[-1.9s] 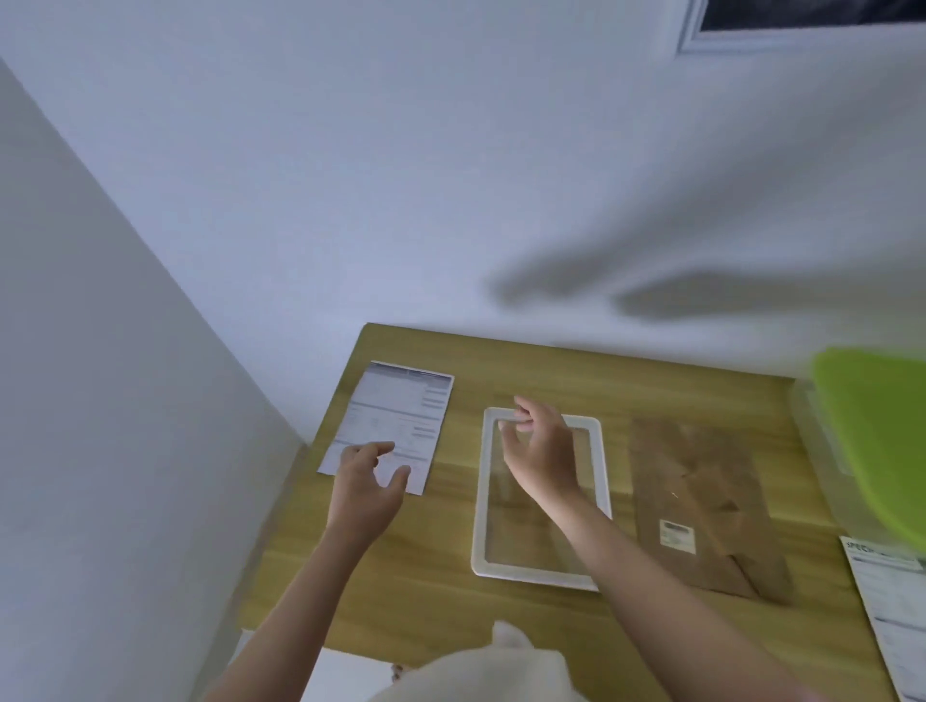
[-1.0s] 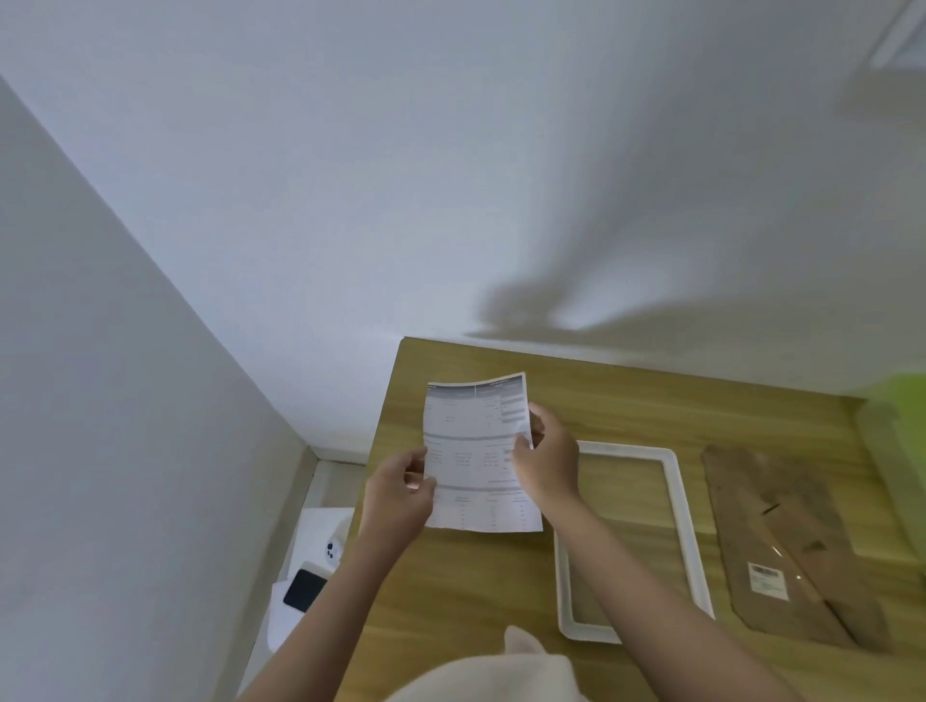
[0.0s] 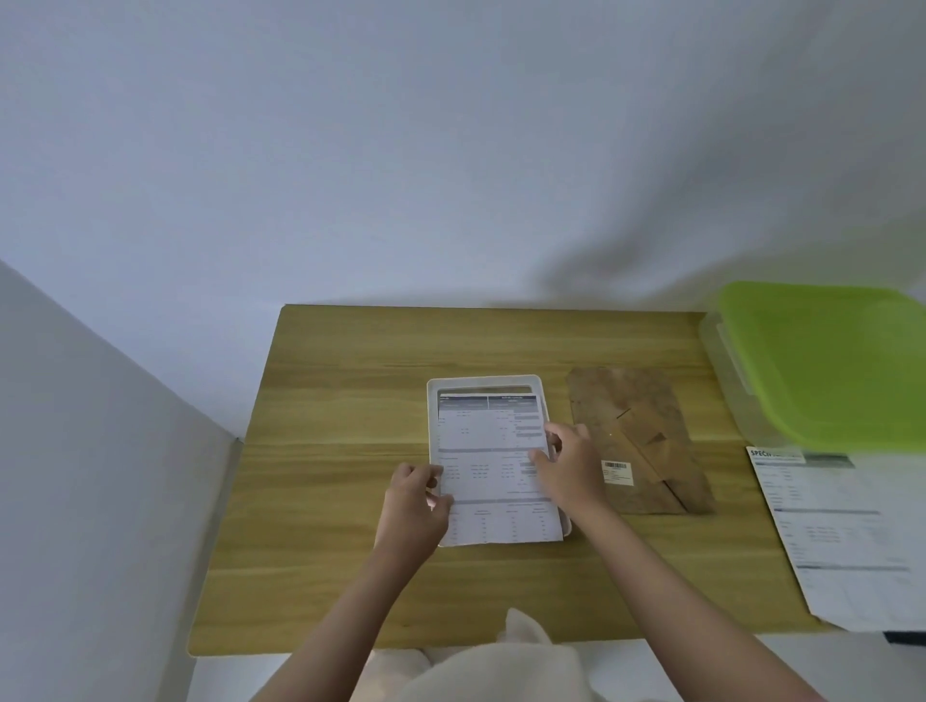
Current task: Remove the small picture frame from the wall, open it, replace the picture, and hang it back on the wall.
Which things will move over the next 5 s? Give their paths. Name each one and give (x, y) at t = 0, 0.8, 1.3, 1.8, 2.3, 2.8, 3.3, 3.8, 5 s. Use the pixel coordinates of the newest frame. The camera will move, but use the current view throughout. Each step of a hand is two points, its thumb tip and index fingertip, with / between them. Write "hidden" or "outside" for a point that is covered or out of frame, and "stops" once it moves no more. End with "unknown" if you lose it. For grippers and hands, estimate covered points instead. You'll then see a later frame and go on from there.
brown frame backing board: (638, 439) (638, 439) (634, 437) (637, 442) (532, 453) (498, 447) stops
left hand: (447, 494)/(441, 469) (540, 473)/(527, 451) (642, 481)/(604, 449) (613, 463)/(583, 437) (502, 490)/(482, 459) (443, 501)/(439, 455) (440, 506)/(435, 459) (434, 498)/(434, 455) (450, 456)/(434, 416)
right hand: (533, 448)/(540, 426) (620, 447)/(623, 430) (687, 457)/(697, 433) (670, 457)/(689, 432) (571, 464)/(591, 429) (545, 454)/(555, 427) (536, 465)/(547, 430) (539, 465)/(547, 427) (506, 416)/(518, 370)

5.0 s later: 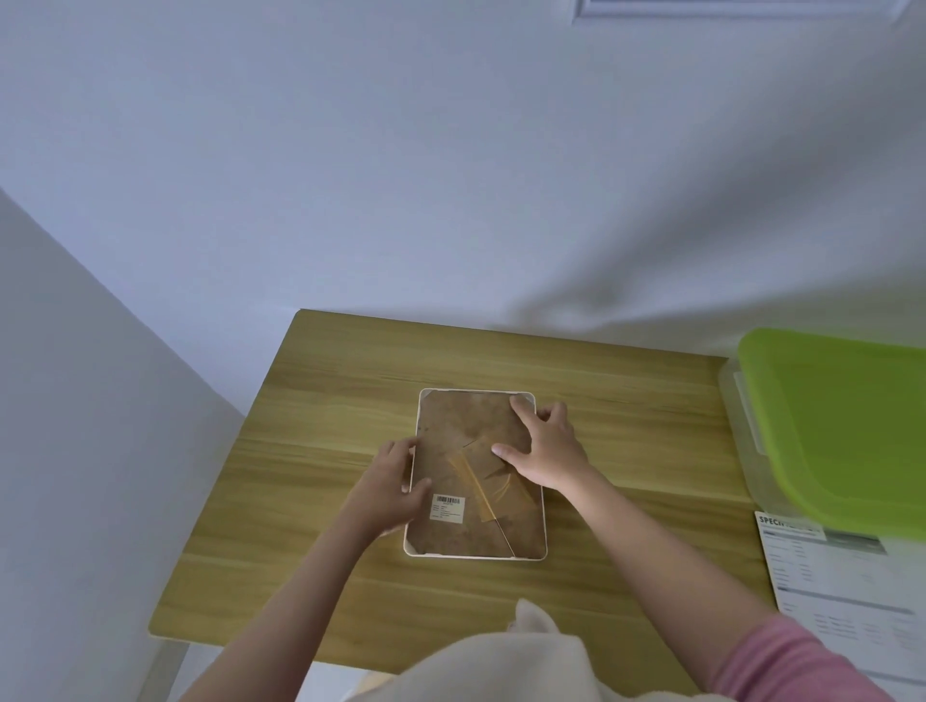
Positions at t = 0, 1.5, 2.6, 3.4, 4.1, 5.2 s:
small truck picture with printed back: hidden hidden (502, 394) (537, 399) outside outside
small white picture frame: (476, 473) (477, 473) (504, 401) (538, 405) outside hidden
left hand: (429, 478)/(420, 435) (424, 549)/(419, 480) (546, 530)/(539, 450) (470, 446)/(464, 386) outside unknown
right hand: (492, 444)/(514, 398) (510, 529)/(529, 465) (536, 418)/(569, 349) (623, 422)/(631, 378) outside unknown

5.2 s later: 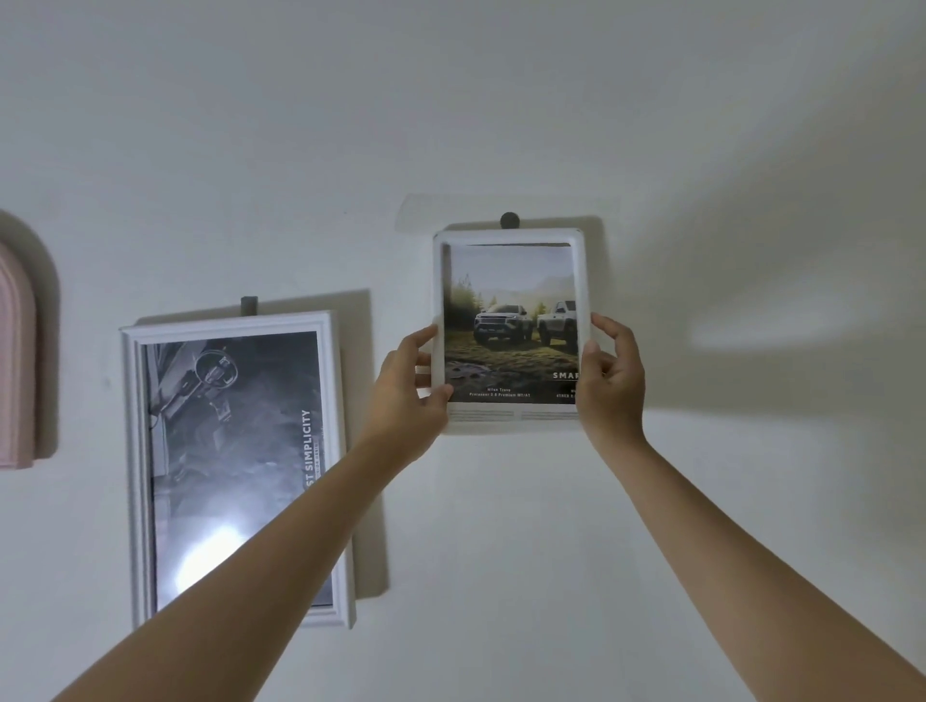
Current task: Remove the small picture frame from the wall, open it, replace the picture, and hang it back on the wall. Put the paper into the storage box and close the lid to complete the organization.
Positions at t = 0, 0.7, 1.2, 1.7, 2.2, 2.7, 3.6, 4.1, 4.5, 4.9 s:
small white picture frame: (511, 329) (506, 328) (515, 357) (515, 357) hidden hidden hidden hidden hidden hidden
left hand: (447, 383)/(435, 324) (439, 395)/(440, 336) (474, 507)/(433, 439) outside outside outside outside outside outside outside
right hand: (592, 345)/(589, 319) (572, 366)/(583, 335) (566, 438)/(617, 388) outside outside outside outside outside outside outside

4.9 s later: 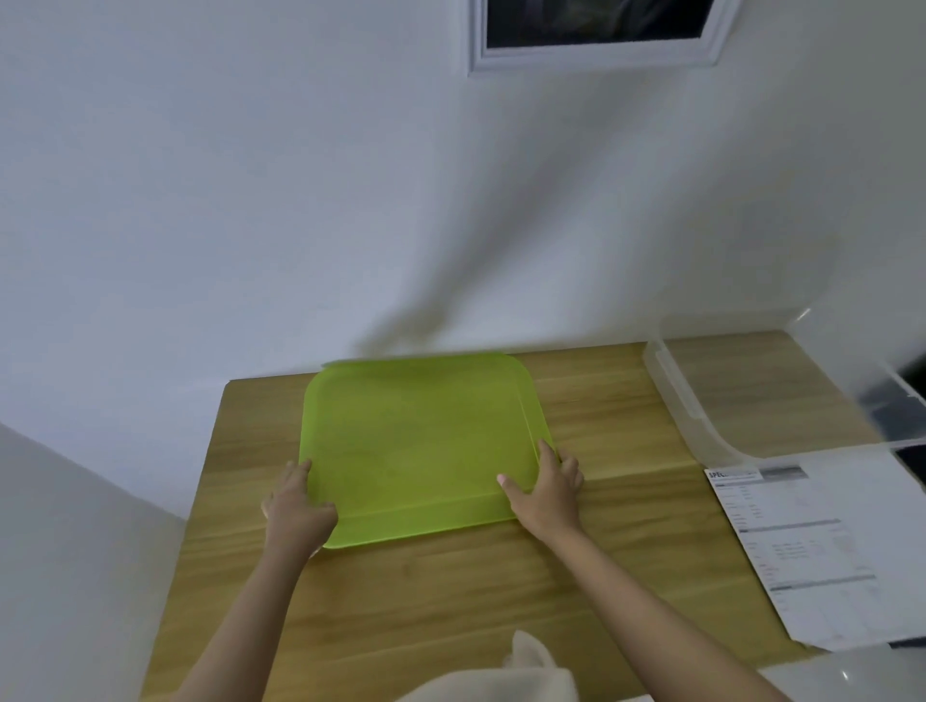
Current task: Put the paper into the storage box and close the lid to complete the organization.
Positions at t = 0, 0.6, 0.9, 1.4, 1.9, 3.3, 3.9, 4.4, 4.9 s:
stack of white printed papers: (831, 546) (831, 546) (831, 546) (851, 547) (889, 562) (780, 393) (770, 400) stops
left hand: (329, 510)/(307, 462) (614, 534)/(605, 496) (757, 575)/(729, 540) (788, 573)/(765, 540) (837, 592)/(799, 546) (728, 384)/(700, 359) (741, 389)/(701, 356) (674, 402)/(648, 378) (409, 476)/(381, 456)
right hand: (500, 473)/(543, 442) (800, 575)/(849, 569) (865, 612)/outside (876, 626)/outside outside (818, 416)/(852, 400) (815, 403)/(869, 406) (743, 406)/(752, 368) (548, 437)/(562, 406)

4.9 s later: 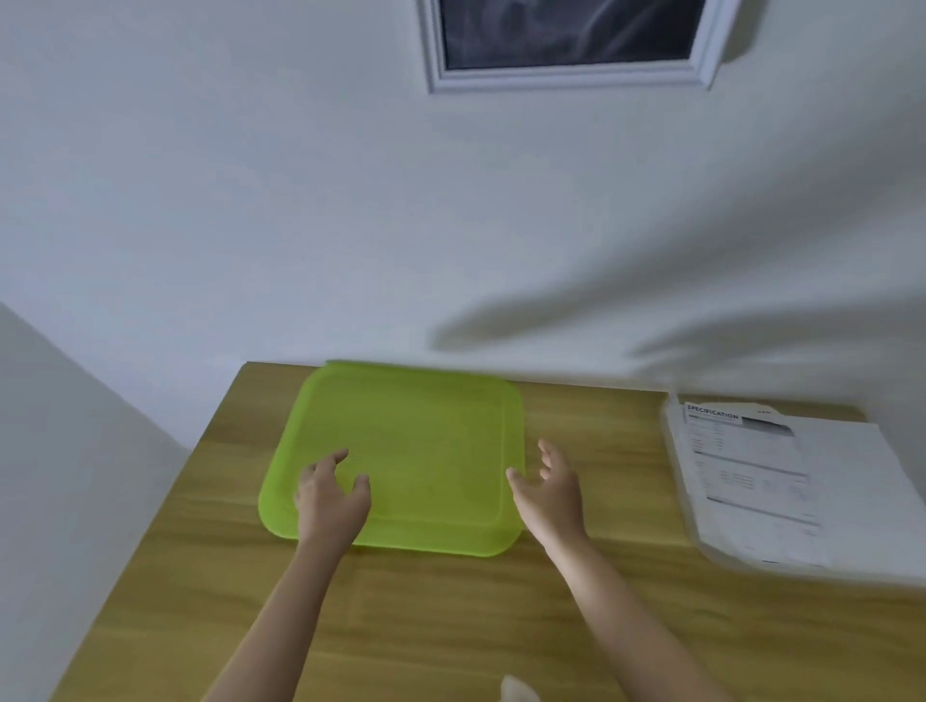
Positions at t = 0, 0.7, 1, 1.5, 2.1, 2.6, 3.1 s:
green plastic box lid: (398, 457) (442, 449) (564, 445) (799, 481) (798, 474) (792, 474) (802, 473)
left hand: (363, 478)/(345, 453) (325, 471)/(310, 435) (448, 468)/(428, 420) (707, 493)/(667, 438) (732, 488)/(690, 440) (730, 498)/(690, 448) (738, 492)/(693, 449)
right hand: (510, 470)/(538, 441) (522, 453)/(561, 428) (692, 448)/(724, 428) outside outside outside outside

